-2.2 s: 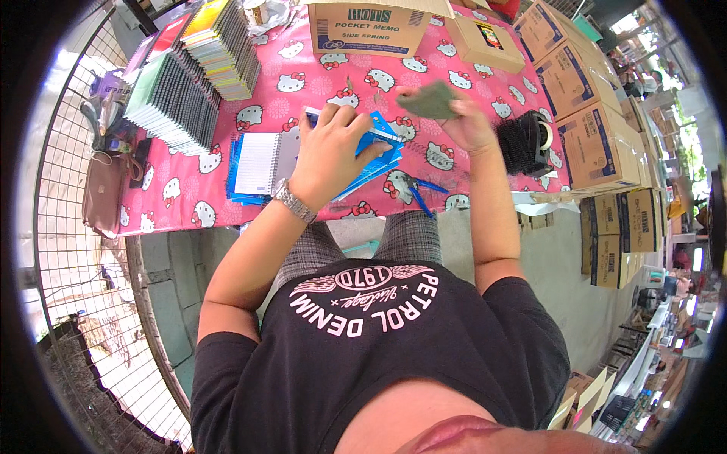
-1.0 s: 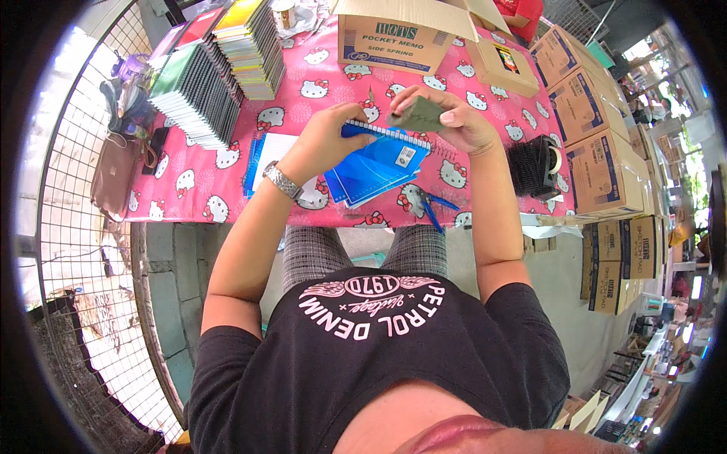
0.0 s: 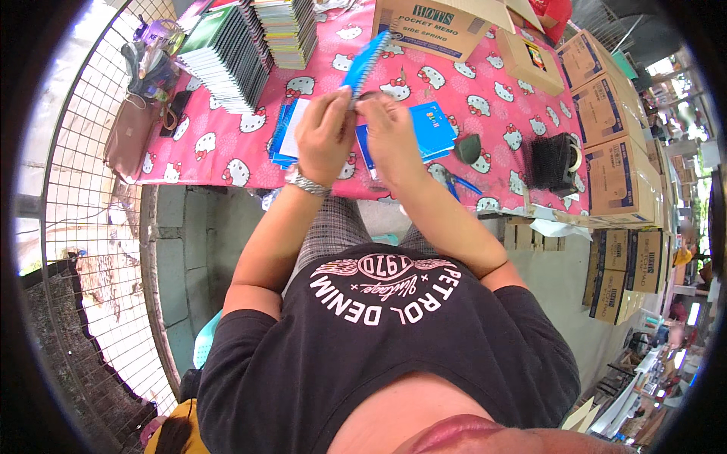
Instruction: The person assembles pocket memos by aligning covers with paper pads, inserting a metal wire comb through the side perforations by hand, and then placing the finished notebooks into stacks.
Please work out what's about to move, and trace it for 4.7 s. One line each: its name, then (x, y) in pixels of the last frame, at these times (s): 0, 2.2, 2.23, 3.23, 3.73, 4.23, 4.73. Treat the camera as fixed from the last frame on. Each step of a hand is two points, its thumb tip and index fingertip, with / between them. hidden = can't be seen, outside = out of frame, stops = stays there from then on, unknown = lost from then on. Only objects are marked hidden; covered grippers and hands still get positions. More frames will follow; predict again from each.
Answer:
dark green rubber pad: (468, 149) (468, 149) (468, 149) (465, 147) (478, 114) (458, 102) (450, 96)
blue pocket memo: (363, 66) (305, 123) stops
blue pocket memo: (418, 129) (437, 109) (438, 109) (430, 107) (435, 114) (434, 117) (430, 119)
black wire coil: hidden (467, 124) (468, 125) (486, 135) (463, 134) (445, 119) (425, 107)
left hand: (344, 110)/(347, 90) (437, 120)/(432, 109) (437, 120)/(432, 109) (445, 137)/(445, 117) (432, 130)/(423, 107) (427, 127)/(421, 102) (406, 110)/(400, 96)
right hand: (354, 107)/(351, 111) (467, 125)/(461, 111) (465, 124)/(459, 110) (461, 136)/(470, 123) (473, 118)/(447, 111) (474, 116)/(445, 97) (444, 105)/(426, 90)

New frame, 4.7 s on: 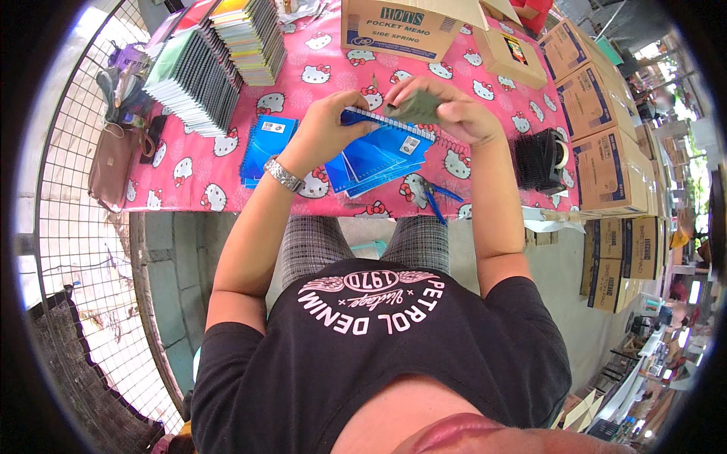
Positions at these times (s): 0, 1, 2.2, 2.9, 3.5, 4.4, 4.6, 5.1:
dark green rubber pad: (416, 108) (455, 151) (455, 151) (455, 151) (455, 151) (455, 151) (445, 147) (433, 130)
blue pocket memo: (389, 141) (380, 134) (266, 154) (261, 149) stops
blue pocket memo: (373, 168) (373, 168) (373, 168) (394, 143) (385, 128) (379, 126) (392, 128) (396, 142)
black wire coil: hidden hidden (496, 151) (449, 138) (443, 135) (446, 140) (470, 149) (433, 145)
left hand: (371, 126)/(364, 112) (371, 121)/(369, 115) (294, 141)/(278, 112) (372, 142)/(384, 126) (402, 133)/(395, 117) (418, 145)/(421, 128) (417, 142)/(412, 123) (409, 149)/(396, 124)
right hand: (410, 117)/(391, 102) (385, 117)/(391, 106) (499, 164)/(503, 159) (441, 138)/(435, 122) (437, 140)/(436, 126) (446, 124)/(444, 117) (435, 145)/(445, 130) (448, 139)/(425, 116)

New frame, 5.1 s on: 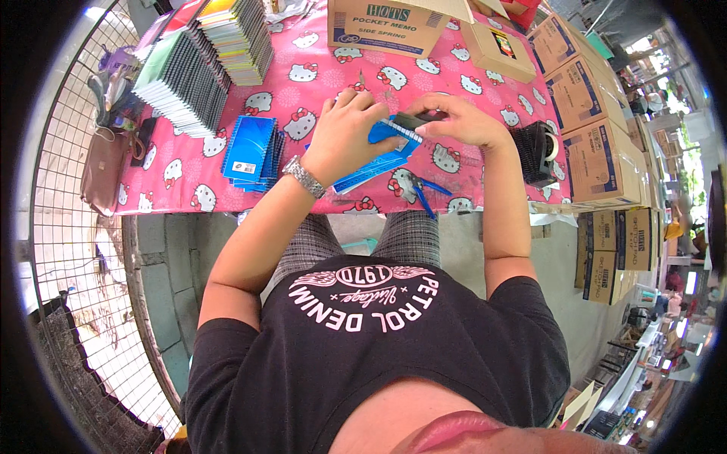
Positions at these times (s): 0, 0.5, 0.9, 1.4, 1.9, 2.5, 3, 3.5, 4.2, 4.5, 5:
dark green rubber pad: (411, 119) (430, 115) (406, 101) (417, 149) stops
blue pocket memo: (381, 136) (380, 137) (376, 136) (384, 127) (367, 127) (369, 123) (371, 89) (328, 80) (251, 145) (246, 148) (246, 148)
blue pocket memo: hidden (343, 171) (343, 171) (343, 171) (343, 171) (343, 171) (343, 171) (343, 171) (343, 171) (360, 147) (352, 136)
black wire coil: (418, 138) (399, 128) (380, 120) (382, 106) (358, 106) (366, 105) (370, 87) (335, 78) hidden hidden hidden
black wire coil: hidden hidden hidden hidden hidden hidden hidden hidden (485, 152) (503, 140) (421, 137)
left hand: (394, 143)/(380, 119) (395, 140)/(380, 112) (368, 125)/(357, 104) (355, 112)/(350, 112) (350, 116)/(346, 114) (352, 115)/(347, 108) (350, 113)/(345, 103) (324, 120)/(322, 107) (247, 146)/(233, 143) (383, 173)/(386, 159) (371, 140)/(370, 127)
right hand: (432, 131)/(409, 109) (448, 124)/(413, 103) (423, 111)/(391, 94) (464, 110)/(468, 102) (361, 112)/(362, 100) (367, 112)/(360, 91) (356, 116)/(362, 109) (327, 121)/(335, 115) (488, 160)/(495, 157) (502, 134)/(502, 127) (415, 137)/(409, 124)

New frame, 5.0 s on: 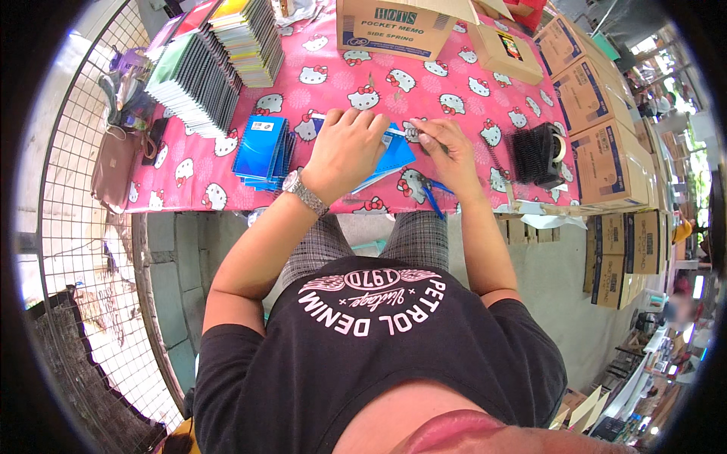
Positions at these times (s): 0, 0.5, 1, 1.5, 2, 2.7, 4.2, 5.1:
dark green rubber pad: (429, 144) (429, 144) (429, 144) (429, 144) (430, 120) (390, 140) hidden (430, 148)
blue pocket memo: (361, 129) (360, 130) (359, 132) (341, 142) (351, 148) (357, 147) (366, 139) (290, 98)
black wire coil: (429, 137) (427, 136) (422, 136) (415, 136) (436, 147) (405, 135) (367, 122) hidden
left hand: (381, 140)/(380, 127) (391, 138)/(382, 130) (389, 138)/(383, 130) (396, 150)/(393, 137) (401, 149)/(386, 128) (405, 148)/(388, 120) (361, 131)/(356, 124) (289, 91)/(290, 79)
right hand: (424, 137)/(418, 124) (420, 141)/(411, 128) (418, 143)/(410, 130) (426, 118)/(417, 112) (459, 119)/(427, 104) (453, 129)/(417, 111) (372, 128)/(371, 110) (417, 100)/(416, 92)

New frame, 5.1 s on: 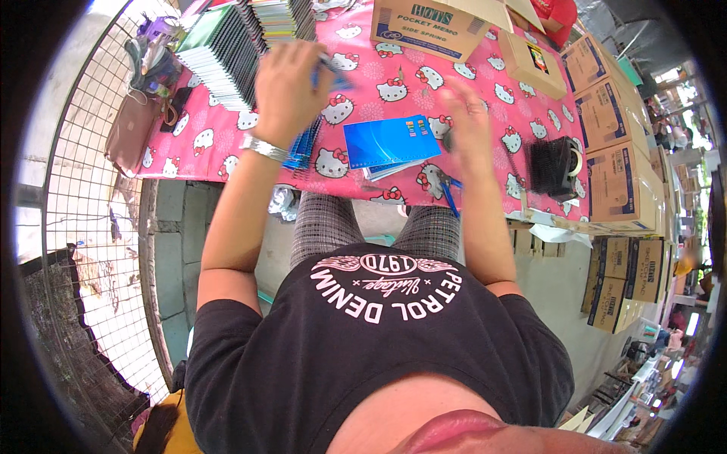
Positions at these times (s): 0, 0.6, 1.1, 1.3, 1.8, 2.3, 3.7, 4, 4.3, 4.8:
dark green rubber pad: (449, 140) (449, 140) (449, 140) (449, 140) (449, 140) (449, 140) (450, 119) (454, 114) (436, 102) (442, 98)
blue pocket memo: (327, 75) (286, 120) stops
blue pocket memo: (392, 141) (407, 140) (391, 122) (394, 121) (392, 123) (394, 124) (409, 130) (405, 131) stops
black wire coil: hidden (531, 156) (502, 127) (463, 134) (457, 135) (450, 137) (433, 132) (416, 116) stops
left hand: (327, 68)/(329, 57) (396, 150)/(395, 130) (406, 132)/(411, 120) (416, 128)/(417, 115) (417, 132)/(415, 123) (420, 134)/(419, 124) (413, 132)/(408, 108) (397, 122)/(392, 98) stops
right hand: (449, 96)/(449, 88) (527, 161)/(530, 159) (496, 141)/(499, 122) (466, 143)/(464, 117) (448, 130)/(445, 121) (444, 139)/(440, 126) (460, 136)/(456, 124) (454, 130)/(445, 113) (452, 122)/(443, 106) (441, 119)/(432, 99)

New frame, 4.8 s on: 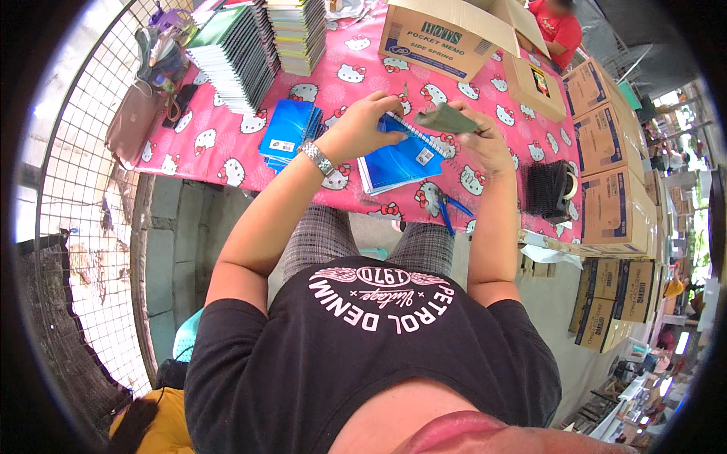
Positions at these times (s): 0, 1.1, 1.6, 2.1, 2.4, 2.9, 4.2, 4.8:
dark green rubber pad: (446, 119) (458, 163) stops
blue pocket memo: (407, 149) (406, 117) (301, 88) (261, 83) (282, 105) (294, 120) stops
blue pocket memo: (392, 171) (392, 171) (392, 171) (392, 171) (392, 171) (392, 171) (418, 153) (410, 141)
black wire coil: (416, 133) (405, 107) hidden hidden hidden hidden hidden hidden
left hand: (401, 138)/(400, 113) (384, 125)/(382, 118) (291, 115)/(287, 111) (233, 111)/(230, 106) (260, 107)/(255, 104) (279, 125)/(270, 118) (399, 166)/(410, 156) (424, 152)/(417, 141)
right hand: (443, 139)/(435, 119) (390, 128)/(397, 122) (331, 139)/(322, 140) (274, 174)/(286, 131) (269, 181)/(270, 143) (516, 166)/(523, 166) (453, 162)/(452, 147) (449, 156)/(446, 142)

